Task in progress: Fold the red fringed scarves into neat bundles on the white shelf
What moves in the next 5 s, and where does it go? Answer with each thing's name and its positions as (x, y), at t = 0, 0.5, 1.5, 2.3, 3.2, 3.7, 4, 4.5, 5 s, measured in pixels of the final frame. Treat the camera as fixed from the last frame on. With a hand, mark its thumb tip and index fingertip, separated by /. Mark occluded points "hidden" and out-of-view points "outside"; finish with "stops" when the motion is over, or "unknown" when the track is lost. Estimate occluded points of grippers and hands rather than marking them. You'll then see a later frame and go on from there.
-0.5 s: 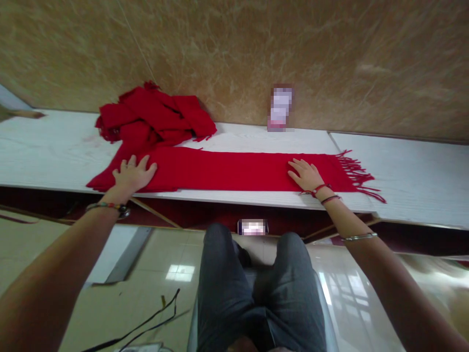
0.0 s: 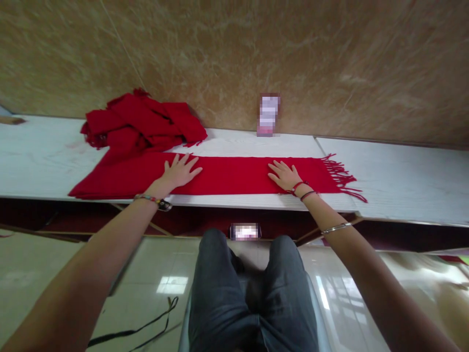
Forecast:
red fringed scarf: (216, 175) (215, 176) (221, 176) (218, 177) (216, 184) (217, 185) (217, 189) (205, 181) (204, 181)
left hand: (196, 166)/(194, 157) (199, 168)/(196, 159) (219, 161)/(219, 156) (210, 163)/(211, 159) (188, 189)/(192, 192) (184, 193)/(194, 194) (234, 176)/(234, 172) (254, 189)/(260, 178) (254, 189)/(260, 178)
right hand: (270, 175)/(268, 166) (315, 168)/(315, 161) (300, 163)/(297, 154) (296, 162)/(290, 158) (326, 187)/(319, 189) (333, 189)/(322, 187) (333, 188)/(326, 189) (343, 193)/(333, 193) (308, 181)/(302, 172)

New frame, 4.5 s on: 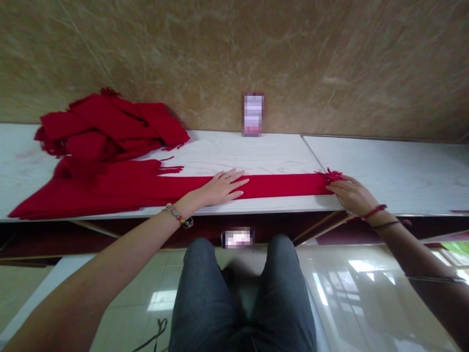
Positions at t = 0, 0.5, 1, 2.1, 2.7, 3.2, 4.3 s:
red fringed scarf: (187, 187) (185, 186) (186, 187) (190, 182) stops
right hand: (333, 190)/(323, 190) (297, 180)/(291, 170) (327, 181)/(323, 174) (330, 173)/(328, 167) (323, 172)/(328, 171) (313, 173)/(317, 172) (316, 170)/(313, 163)

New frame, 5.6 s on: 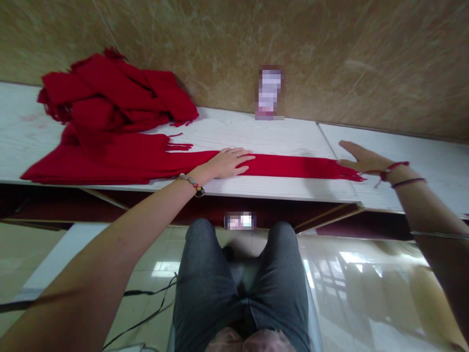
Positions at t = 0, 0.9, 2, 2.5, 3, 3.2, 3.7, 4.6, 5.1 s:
red fringed scarf: (194, 160) (200, 160) (220, 155) stops
left hand: (248, 168)/(254, 157) (248, 168)/(255, 157) (270, 168)/(275, 158) (265, 169)/(271, 158) (265, 168)/(270, 158) (266, 166)/(270, 156) (266, 169)/(271, 160) (265, 170)/(270, 160) (262, 165)/(267, 151)

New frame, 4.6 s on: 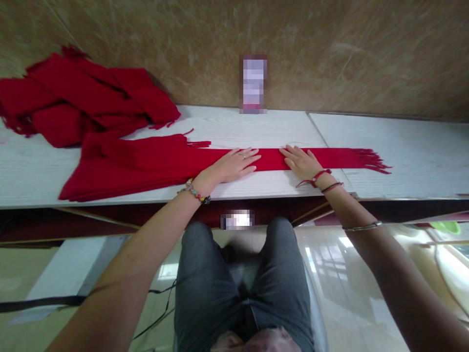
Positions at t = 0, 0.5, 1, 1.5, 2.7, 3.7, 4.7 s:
left hand: (255, 168)/(260, 157) (251, 164)/(256, 148) (253, 167)/(260, 157) (253, 167)/(261, 158) (252, 167)/(261, 158) (252, 167)/(257, 154) (242, 171)/(246, 157)
right hand: (285, 159)/(280, 150) (289, 153)/(288, 141) (306, 157)/(302, 147) (318, 152)/(317, 142) (310, 151)/(307, 140) (290, 158)/(284, 147) (282, 161)/(273, 151)

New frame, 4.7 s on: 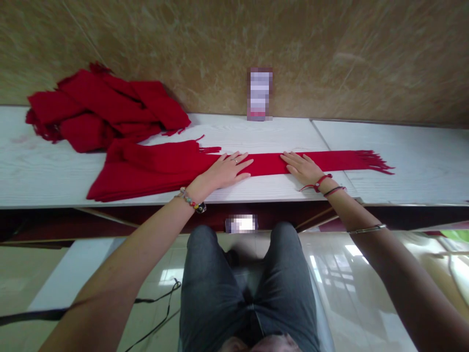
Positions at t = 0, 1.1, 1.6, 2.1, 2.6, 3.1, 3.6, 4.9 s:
red fringed scarf: (211, 160) (256, 161) (258, 161) (258, 161) stops
left hand: (249, 175)/(253, 162) (247, 165)/(255, 161) (250, 166)/(253, 166) (251, 170)/(254, 172) (253, 173)/(255, 176) (253, 177)/(263, 171) (256, 182)/(263, 169) (257, 180)/(264, 169)
right hand: (287, 166)/(279, 156) (272, 167)/(260, 163) (274, 164)/(262, 163) (274, 167)/(263, 167) (272, 172)/(262, 170) (274, 162)/(270, 153) (272, 165)/(265, 156) (308, 163)/(301, 153)

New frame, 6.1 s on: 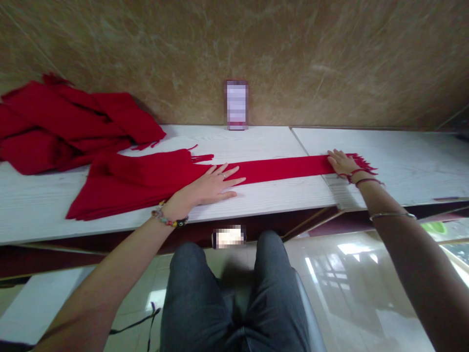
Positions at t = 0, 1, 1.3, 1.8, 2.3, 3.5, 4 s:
red fringed scarf: (245, 171) (251, 170) (252, 171) (254, 171) (254, 172) (248, 172) (215, 179)
left hand: (237, 195)/(244, 179) (176, 180)/(179, 166) (160, 184)/(174, 175) (141, 184)/(162, 176) (133, 194)/(158, 186) (193, 189)/(197, 173) (157, 195)/(165, 179)
right hand: (326, 159)/(317, 152) (211, 184)/(205, 170) (212, 187)/(203, 178) (216, 179)/(203, 177) (215, 184)/(204, 183) (214, 194)/(202, 184) (231, 188)/(221, 179)

